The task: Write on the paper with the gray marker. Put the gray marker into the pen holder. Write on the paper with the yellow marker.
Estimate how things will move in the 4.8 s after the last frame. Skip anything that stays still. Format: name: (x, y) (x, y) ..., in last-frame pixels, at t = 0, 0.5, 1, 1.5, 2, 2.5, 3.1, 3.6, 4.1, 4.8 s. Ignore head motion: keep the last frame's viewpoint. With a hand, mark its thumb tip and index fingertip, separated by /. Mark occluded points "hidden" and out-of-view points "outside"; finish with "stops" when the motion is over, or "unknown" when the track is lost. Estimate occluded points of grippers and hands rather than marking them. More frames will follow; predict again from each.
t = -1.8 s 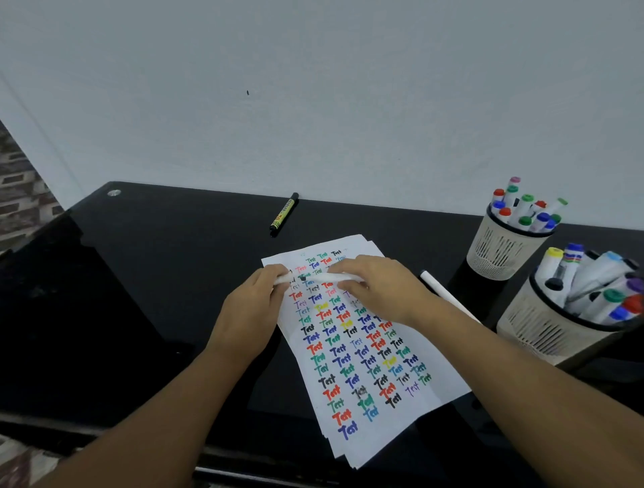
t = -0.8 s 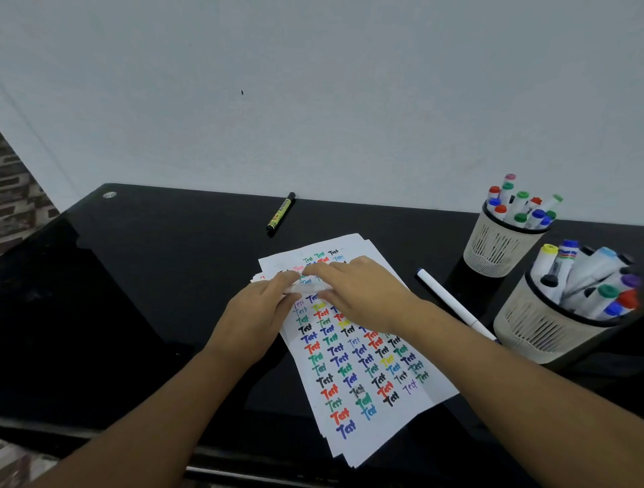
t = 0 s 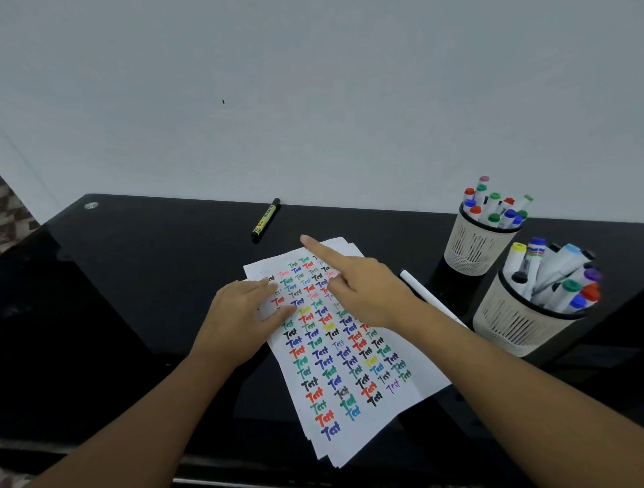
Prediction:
white marker with gray tip: (328, 288) (369, 283) (401, 279) (399, 281) (397, 283) stops
yellow marker with black cap: (266, 218) (266, 218) (266, 218) (266, 218) (262, 237) (292, 242) (296, 286) (290, 291) (290, 293) (354, 277)
left hand: (293, 306)/(274, 282) (294, 309)/(273, 287) (293, 307)/(269, 280) (294, 303)/(267, 275) (293, 301)/(269, 271) (276, 283)/(246, 244) (278, 295)/(275, 284) (283, 298)/(281, 289) (282, 300)/(283, 287) (283, 296)/(281, 268)
right hand: (333, 270)/(306, 231) (385, 270)/(372, 241) (398, 289)/(386, 271) (294, 248)/(273, 225) (275, 240)/(258, 226) (307, 245)/(312, 240) (299, 282)/(299, 278) (292, 291)/(303, 291) (293, 291)/(298, 295) (349, 248)/(328, 248)

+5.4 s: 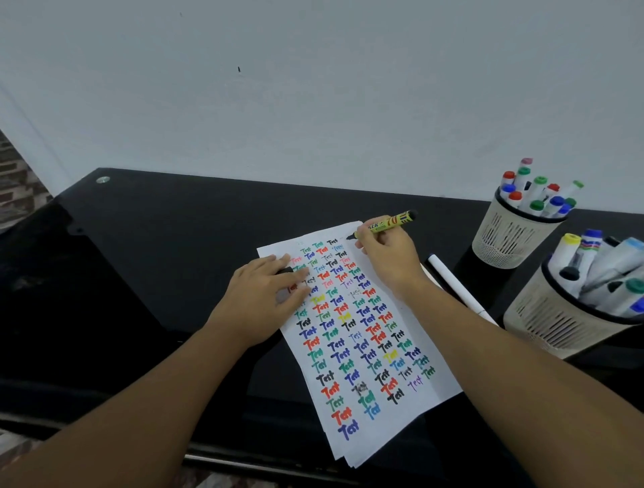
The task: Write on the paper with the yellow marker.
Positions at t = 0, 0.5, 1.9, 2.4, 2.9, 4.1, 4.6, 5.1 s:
yellow marker with black cap: (383, 224) (379, 226) (371, 239) (366, 219) (330, 264) (369, 264) (394, 273) (417, 281)
left hand: (307, 287)/(307, 265) (307, 287)/(306, 266) (297, 283)/(284, 240) (283, 273)/(283, 260) (285, 271)/(285, 257) (308, 290)/(291, 267) stops
right hand: (365, 224)/(361, 235) (360, 228)/(356, 241) (367, 229)/(359, 225) (357, 220)/(350, 201) (333, 263)/(324, 250) (363, 266)/(349, 242) (420, 280)/(404, 256) (427, 282)/(417, 261)

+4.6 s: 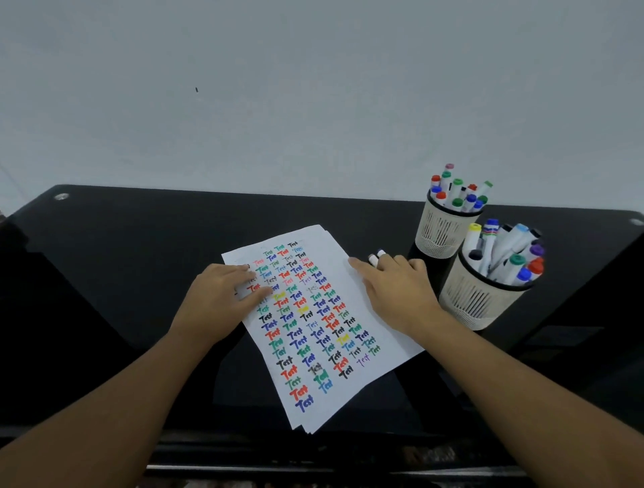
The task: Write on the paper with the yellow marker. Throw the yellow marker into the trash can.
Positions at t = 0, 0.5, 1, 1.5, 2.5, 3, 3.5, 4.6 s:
white marker with gray tip: (373, 261) (373, 261) (373, 261) hidden hidden (388, 261) (592, 412) hidden
yellow marker with black cap: (342, 266) (364, 272) (383, 278) (384, 275) (385, 268) (388, 253) (497, 326) outside
white marker with blue end: (382, 255) (382, 255) (382, 255) (382, 255) (396, 267) (409, 254) outside hidden
left hand: (268, 289)/(252, 269) (268, 290)/(252, 271) (285, 330)/(258, 287) (280, 328)/(261, 288) (279, 326)/(260, 288) (275, 317)/(252, 283) (429, 360)/(411, 318) outside
right hand: (368, 272)/(354, 253) (374, 274)/(366, 256) (338, 295)/(343, 278) (360, 282)/(361, 260) (391, 281)/(400, 271) (388, 263)/(398, 257) (492, 349)/(495, 330) outside

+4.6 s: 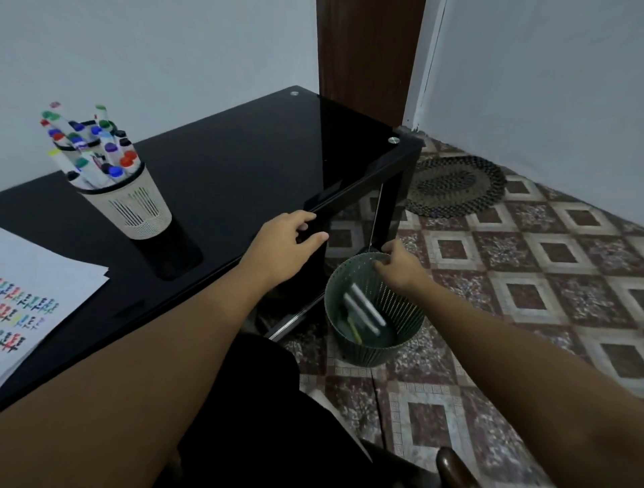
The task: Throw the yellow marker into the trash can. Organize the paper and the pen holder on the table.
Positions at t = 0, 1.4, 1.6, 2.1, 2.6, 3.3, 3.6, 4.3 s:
stack of paper with colorful writing: (25, 300) (2, 315) (3, 308) (1, 307) outside outside outside outside
left hand: (323, 233)/(314, 212) outside outside outside outside outside outside outside
right hand: (374, 259)/(385, 249) (16, 292)/(39, 236) (22, 293)/(47, 232) (18, 297)/(44, 231) outside outside outside (14, 276)/(44, 247)

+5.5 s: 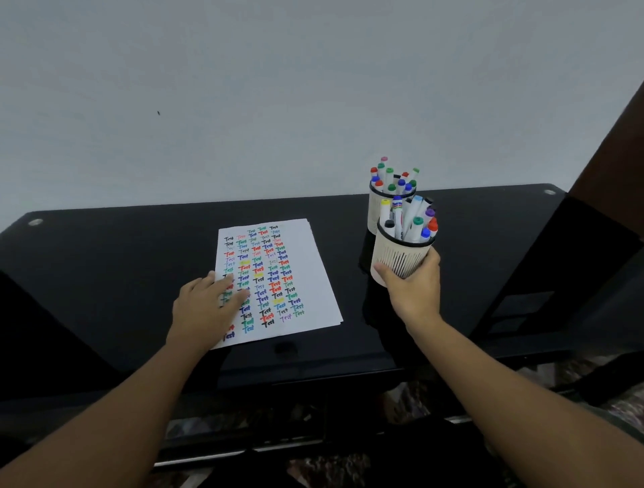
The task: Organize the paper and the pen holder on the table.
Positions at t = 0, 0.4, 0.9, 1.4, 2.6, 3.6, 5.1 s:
white pen holder with thick markers: (401, 252) (299, 250) (268, 255) (235, 230) (227, 219) stops
white pen holder with slim markers: (380, 207) (380, 207) (380, 207) (380, 207) (380, 207) (389, 207) (295, 210)
left hand: (246, 290)/(230, 274) (278, 284)/(248, 227) (276, 286)/(258, 236) (249, 253)/(219, 220) (257, 291)/(234, 261) (258, 292)/(235, 262) (249, 275)/(232, 255)
right hand: (377, 264)/(421, 242) (287, 270)/(309, 232) (275, 279)/(271, 230) (290, 286)/(299, 255) (289, 285)/(300, 255) (373, 219)/(409, 205) (359, 197)/(384, 178)

